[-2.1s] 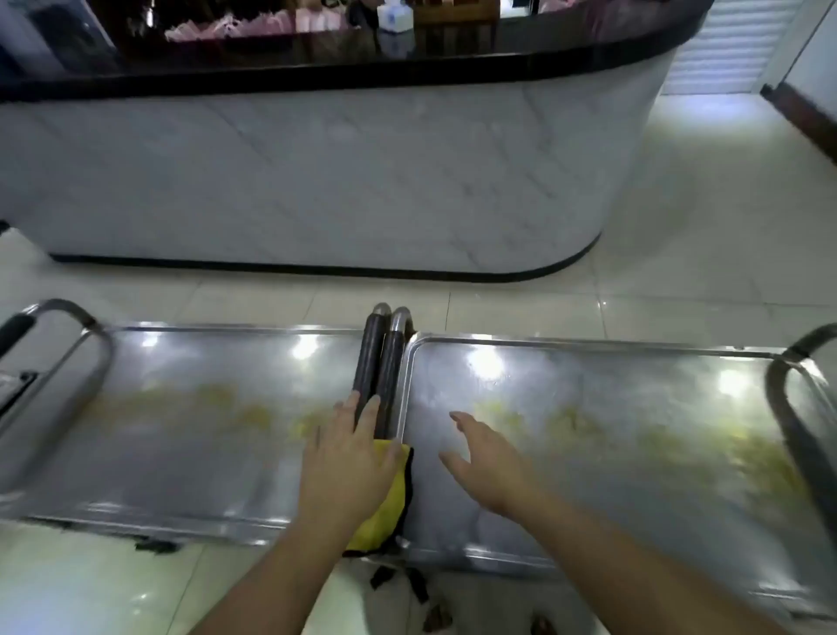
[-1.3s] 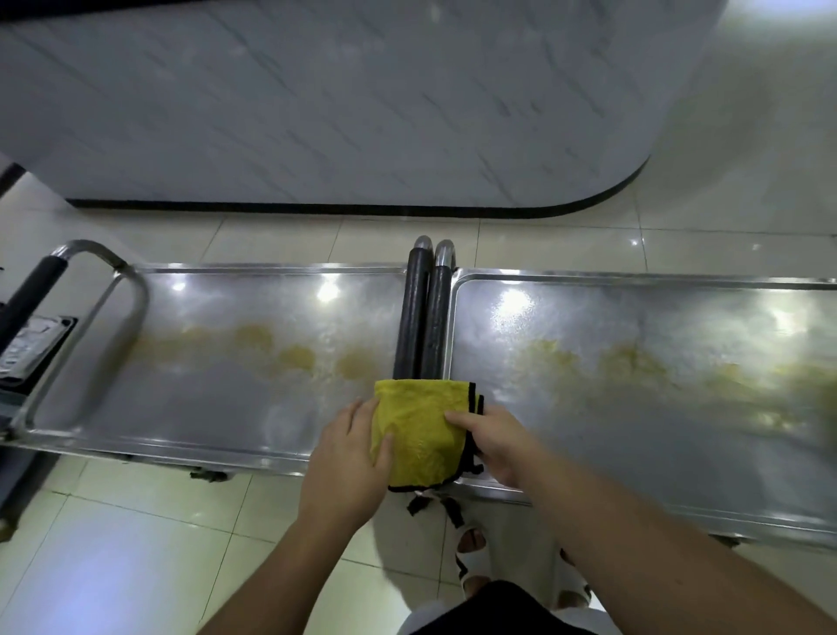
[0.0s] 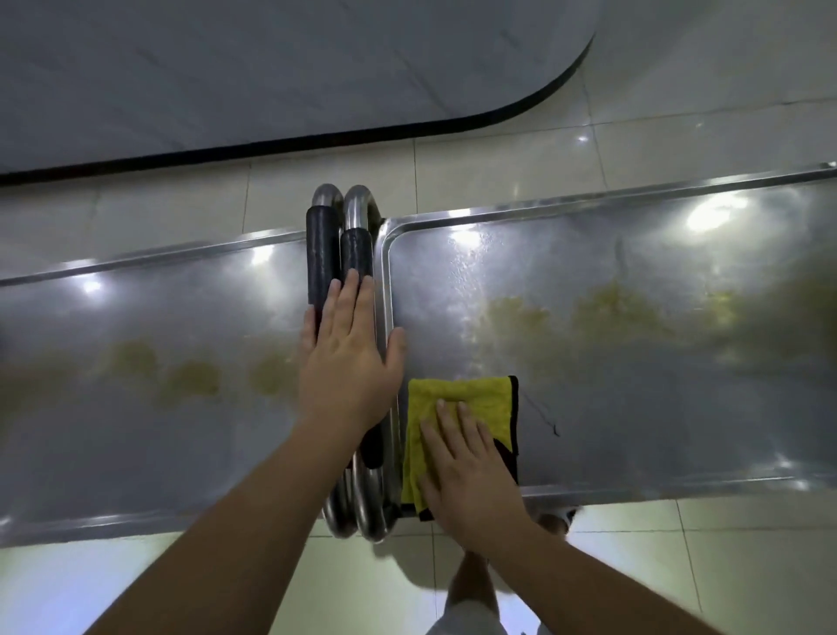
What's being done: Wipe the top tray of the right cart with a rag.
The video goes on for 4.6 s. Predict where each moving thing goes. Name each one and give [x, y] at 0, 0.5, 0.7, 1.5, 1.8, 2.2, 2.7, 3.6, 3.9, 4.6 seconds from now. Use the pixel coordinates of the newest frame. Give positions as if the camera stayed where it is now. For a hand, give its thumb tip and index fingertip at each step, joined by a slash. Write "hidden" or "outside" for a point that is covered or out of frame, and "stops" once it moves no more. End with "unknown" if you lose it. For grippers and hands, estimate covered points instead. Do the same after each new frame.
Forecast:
yellow rag with black trim: [460, 435] [436, 288] [439, 240] [538, 359] [532, 228] [585, 362] [627, 305] [685, 424] [451, 442] [618, 339]
left hand: [392, 326]/[360, 276] [396, 333]/[359, 278] [395, 334]/[359, 277] stops
right hand: [424, 469]/[430, 419] [400, 320]/[403, 281] [402, 272]/[407, 233] [507, 399]/[499, 352] [492, 258]/[492, 219] [549, 398]/[542, 353] [593, 338]/[583, 301] [643, 453]/[638, 408] [419, 482]/[411, 437] [570, 344]/[587, 311]

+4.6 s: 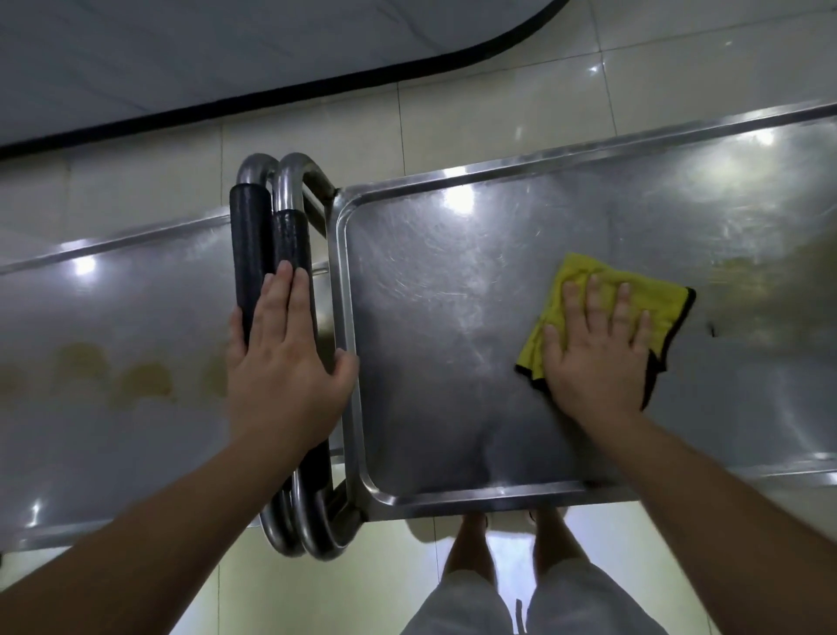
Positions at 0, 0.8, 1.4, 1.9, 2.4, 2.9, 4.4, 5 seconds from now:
yellow rag with black trim: [604, 325] [688, 217] [380, 239] [610, 187] [411, 412] [636, 427] outside [697, 345]
left hand: [338, 345]/[292, 269] [340, 347]/[294, 271] [343, 349]/[294, 272] [341, 347]/[294, 272] [336, 347]/[291, 270] [340, 346]/[295, 270] [609, 363]/[570, 319] [616, 363]/[569, 321]
right hand: [552, 330]/[572, 290] [636, 216]/[660, 181] [343, 264]/[334, 224] [562, 188]/[590, 151] [374, 445]/[366, 394] [600, 457]/[592, 401] outside [670, 379]/[653, 325]

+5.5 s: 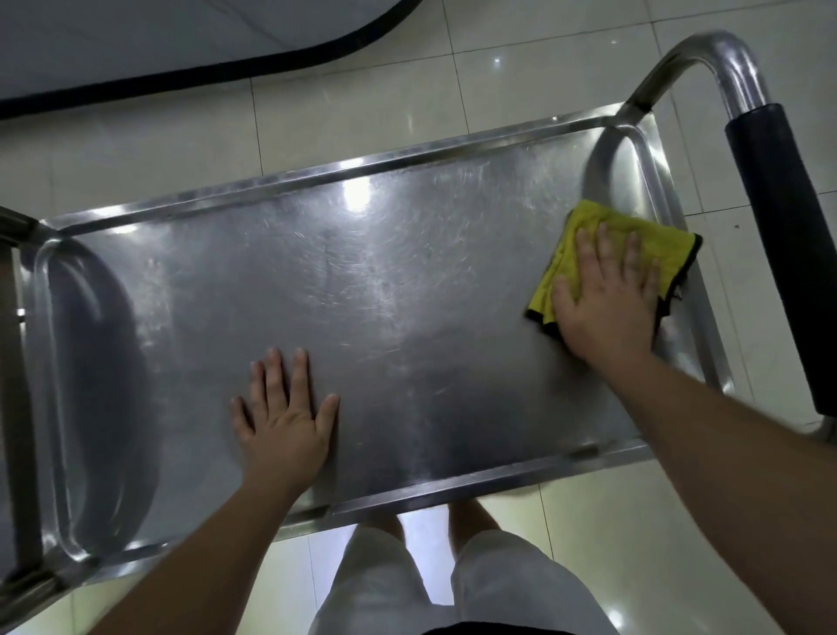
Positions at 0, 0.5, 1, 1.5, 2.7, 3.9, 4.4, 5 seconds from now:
yellow rag with black trim: [615, 272] [388, 273] [564, 183] [424, 181] [603, 256] [396, 293] [610, 194] [575, 421]
right hand: [558, 281]/[582, 236] [356, 303]/[346, 262] [516, 187]/[535, 150] [389, 191]/[385, 150] [552, 259]/[577, 218] [371, 336]/[357, 290] [566, 200]/[589, 161] [535, 464]/[542, 399]

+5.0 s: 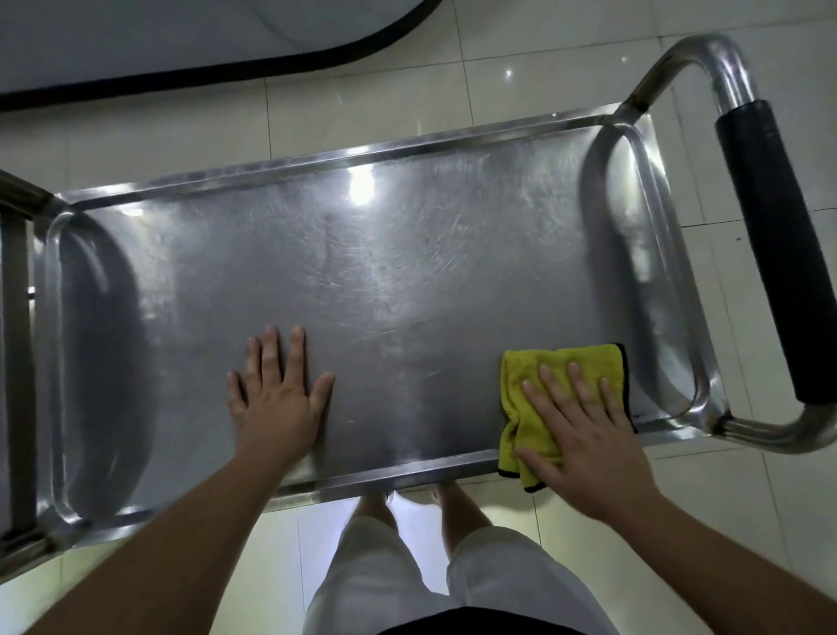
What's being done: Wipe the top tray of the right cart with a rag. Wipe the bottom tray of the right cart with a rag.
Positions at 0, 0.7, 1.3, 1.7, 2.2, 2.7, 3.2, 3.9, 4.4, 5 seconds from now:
yellow rag with black trim: [562, 406] [551, 431] [466, 528] [419, 595] outside [339, 602] [287, 477] [242, 451] [233, 399] [253, 427]
left hand: [323, 373]/[291, 331] [325, 372]/[294, 329] [334, 527]/[327, 476] outside/[215, 585] outside outside/[193, 631] [208, 523]/[202, 507] [178, 490]/[165, 477] stops
right hand: [522, 447]/[531, 385] [522, 459]/[521, 426] [451, 509]/[463, 497] [406, 573]/[425, 576] outside [325, 587]/[342, 568] [280, 468]/[298, 470] [230, 473]/[234, 454] [203, 421]/[202, 390] [238, 450]/[239, 429]

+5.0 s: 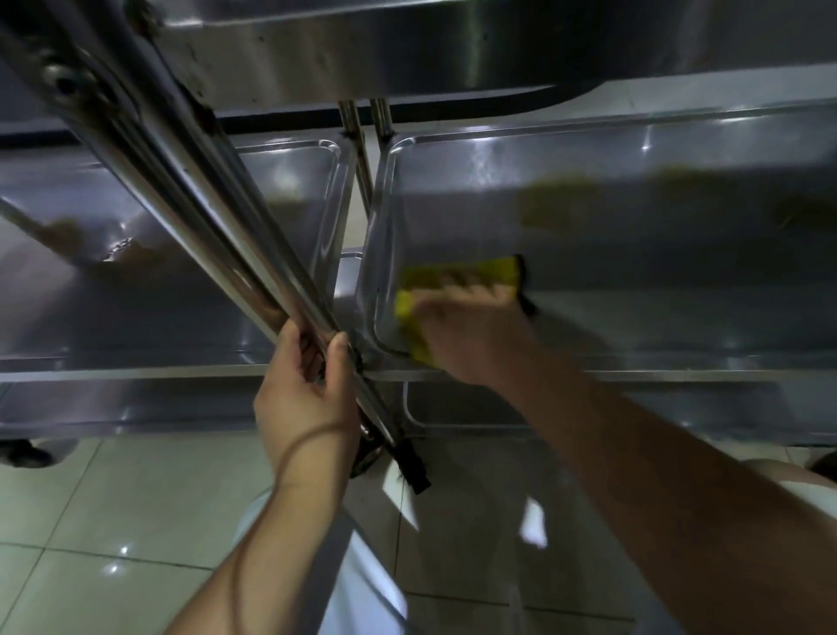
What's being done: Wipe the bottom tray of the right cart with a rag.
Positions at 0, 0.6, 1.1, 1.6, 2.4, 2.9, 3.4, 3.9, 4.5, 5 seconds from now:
yellow rag with black trim: [458, 299] [534, 232] [420, 316] [647, 292] [769, 254] [458, 308] [807, 301] [542, 285] [709, 248] [686, 301]
right hand: [429, 322]/[421, 315] [493, 223]/[510, 207] [385, 334]/[379, 309] [596, 287]/[606, 260] [719, 225]/[727, 209] [415, 325]/[419, 293] [747, 292]/[746, 262] [513, 303]/[498, 271] [655, 239]/[661, 213] [643, 318]/[632, 287]

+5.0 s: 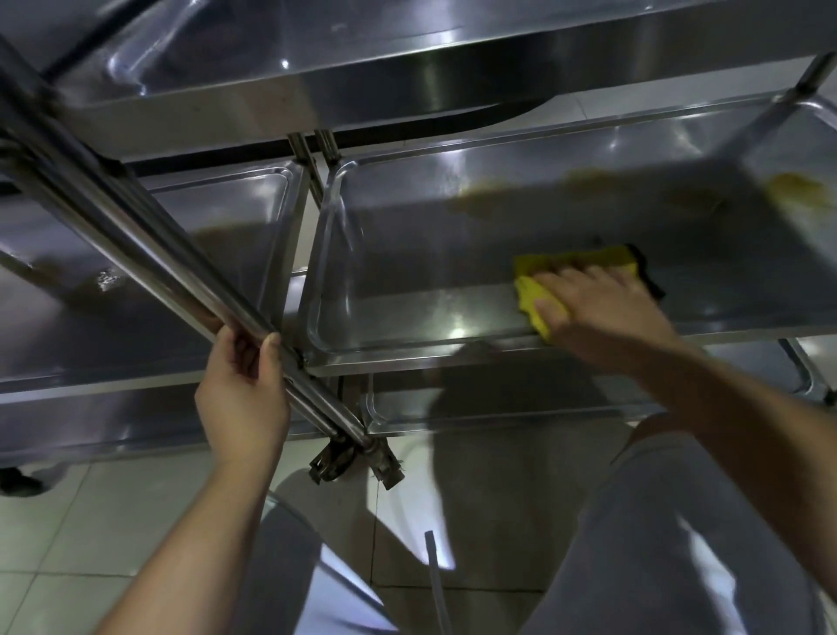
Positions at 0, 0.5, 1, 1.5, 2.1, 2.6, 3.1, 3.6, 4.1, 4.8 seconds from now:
yellow rag with black trim: [578, 285] [673, 276] [669, 277] [674, 276] [743, 234] outside [668, 235] outside outside [690, 300]
left hand: [272, 336]/[256, 319] [298, 397]/[286, 381] [545, 317]/[544, 297] [546, 300]/[529, 273] stops
right hand: [540, 303]/[539, 277] [627, 276]/[626, 250] [628, 285]/[623, 258] [645, 288]/[635, 273] [698, 242]/[685, 225] [790, 191]/[789, 179] [640, 246]/[621, 225] [804, 202]/[820, 179] outside [644, 298]/[684, 324]

